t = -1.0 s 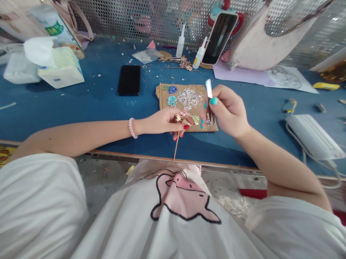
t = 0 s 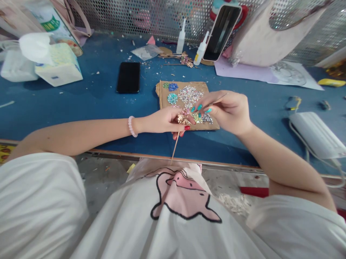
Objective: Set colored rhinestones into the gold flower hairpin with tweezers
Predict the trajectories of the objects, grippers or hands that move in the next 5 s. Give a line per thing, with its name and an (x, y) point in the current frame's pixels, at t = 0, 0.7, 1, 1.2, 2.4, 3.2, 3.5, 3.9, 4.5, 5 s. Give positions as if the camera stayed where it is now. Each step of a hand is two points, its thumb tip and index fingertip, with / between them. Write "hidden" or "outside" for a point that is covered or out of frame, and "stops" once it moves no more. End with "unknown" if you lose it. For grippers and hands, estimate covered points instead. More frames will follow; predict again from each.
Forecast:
metal tweezers: (209, 105) (207, 106) (206, 105) (206, 106) (205, 109) (202, 107) (204, 105) (207, 102) (205, 99) (206, 100)
left hand: (190, 133)/(193, 126) (190, 133)/(193, 127) (189, 134)/(193, 127) (190, 135)/(193, 128) (187, 134)/(192, 128) (194, 135)/(184, 128) stops
right hand: (203, 111)/(203, 115) (203, 110)/(200, 114) (203, 111)/(200, 115) (204, 111)/(201, 114) (201, 114)/(195, 118) (200, 110)/(195, 115) (200, 108)/(196, 114) (204, 107)/(199, 110) (201, 102)/(203, 109) (203, 102)/(200, 108)

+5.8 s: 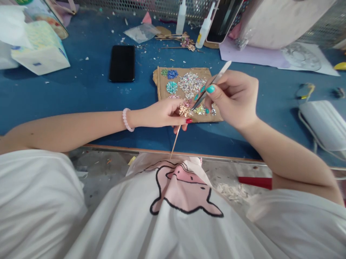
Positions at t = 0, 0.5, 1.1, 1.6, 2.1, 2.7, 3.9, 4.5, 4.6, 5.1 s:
gold flower hairpin: (184, 111) (184, 111) (184, 111) (182, 108) (181, 107) (181, 106) stops
metal tweezers: (211, 86) (212, 86) (212, 90) (218, 88) (217, 96) (217, 102) (215, 109) (218, 109) (220, 109) (213, 98)
left hand: (195, 127)/(189, 118) (198, 127)/(187, 119) (198, 127)/(195, 117) (198, 123)/(194, 115) (197, 121)/(195, 112) (197, 120)/(189, 113) (198, 112)/(196, 106) (199, 113)/(195, 106) (199, 114)/(195, 106) (197, 114)/(188, 109)
right hand: (207, 88)/(203, 95) (207, 89)/(203, 98) (206, 95)/(201, 103) (212, 95)/(204, 98) (204, 102)/(197, 103) (203, 107)/(198, 102) (206, 110)/(194, 111) (208, 108)/(197, 110) (209, 107)/(196, 112) (205, 103)/(195, 104)

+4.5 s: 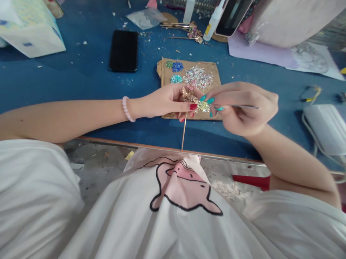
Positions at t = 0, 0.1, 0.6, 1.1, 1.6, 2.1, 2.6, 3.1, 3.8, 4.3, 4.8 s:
gold flower hairpin: (188, 99) (188, 98) (188, 99) (189, 99) (186, 104) (185, 108) (186, 109) (185, 108) stops
metal tweezers: (230, 106) (232, 106) (224, 94) (227, 101) (236, 114) (244, 110) (241, 108) (237, 108) (243, 108) (248, 104) (257, 102)
left hand: (206, 110)/(201, 102) (205, 110)/(201, 102) (204, 110)/(193, 105) (205, 108)/(197, 102) (203, 121)/(197, 106) (200, 127)/(198, 112) (199, 127)/(197, 113) (200, 126)/(196, 111) (197, 127)/(198, 110) (194, 126)/(198, 112) (190, 127)/(200, 110)
right hand: (218, 104)/(206, 106) (219, 104)/(204, 108) (214, 99)/(204, 99) (218, 102)/(207, 102) (219, 115)/(209, 114) (232, 114)/(216, 115) (233, 112)/(212, 113) (229, 112)/(210, 113) (231, 112)/(216, 115) (238, 109)/(223, 113) (244, 110)/(228, 115)

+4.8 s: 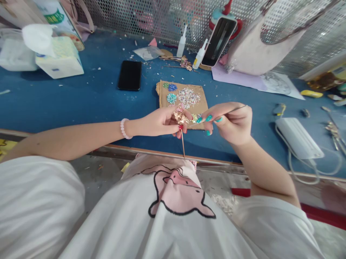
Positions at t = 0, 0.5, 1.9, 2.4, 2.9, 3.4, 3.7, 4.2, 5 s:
metal tweezers: (222, 114) (226, 111) (212, 119) (211, 120) (212, 120) (211, 120) (211, 120) (211, 121) (209, 125)
right hand: (215, 119)/(207, 123) (218, 116)/(209, 118) (205, 121)/(195, 123) (205, 121)/(195, 122) (205, 121)/(197, 121) (204, 122)/(196, 121) (205, 122)/(197, 121) (202, 122)/(195, 124) (202, 124)/(195, 127)

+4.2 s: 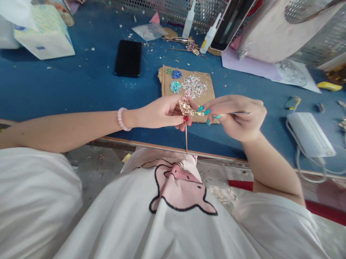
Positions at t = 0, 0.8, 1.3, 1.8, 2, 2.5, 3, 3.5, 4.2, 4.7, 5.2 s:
gold flower hairpin: (185, 109) (185, 110) (186, 110) (186, 110) (186, 111) (185, 112) (184, 108) (184, 106) (178, 102) (177, 103) (177, 109)
metal tweezers: (223, 113) (220, 118) (219, 120) (218, 120) (218, 120) (219, 120) (227, 107) (225, 108) (217, 115) (227, 105) (226, 105)
left hand: (187, 125)/(195, 112) (185, 125)/(195, 113) (185, 126)/(195, 115) (186, 125)/(195, 115) (186, 126)/(195, 116) (185, 127)/(196, 115) (184, 122)/(195, 112) (182, 120)/(193, 115) (186, 110)/(188, 110) (187, 113)/(184, 116) (183, 121)/(187, 119)
right hand: (212, 115)/(204, 116) (212, 117)/(203, 120) (209, 123)/(199, 122) (209, 121)/(200, 122) (208, 122)/(197, 124) (212, 121)/(202, 123) (218, 110)/(210, 110) (218, 111)/(208, 110) (210, 116)/(202, 117) (217, 110)/(212, 104) (219, 109)/(212, 105)

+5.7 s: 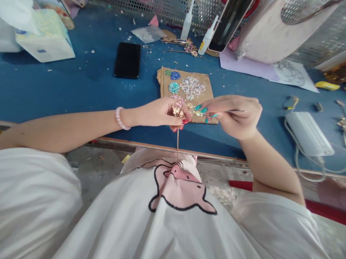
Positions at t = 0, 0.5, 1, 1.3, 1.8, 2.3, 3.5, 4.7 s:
metal tweezers: (217, 112) (215, 113) (215, 112) (217, 107) (213, 106) (216, 103) (215, 108) (215, 112)
right hand: (211, 114)/(201, 114) (206, 115)/(198, 115) (209, 115)/(198, 114) (213, 111)/(201, 110) (211, 109)/(201, 108) (213, 105)/(204, 104) (211, 112)/(200, 110) (211, 114)/(200, 112)

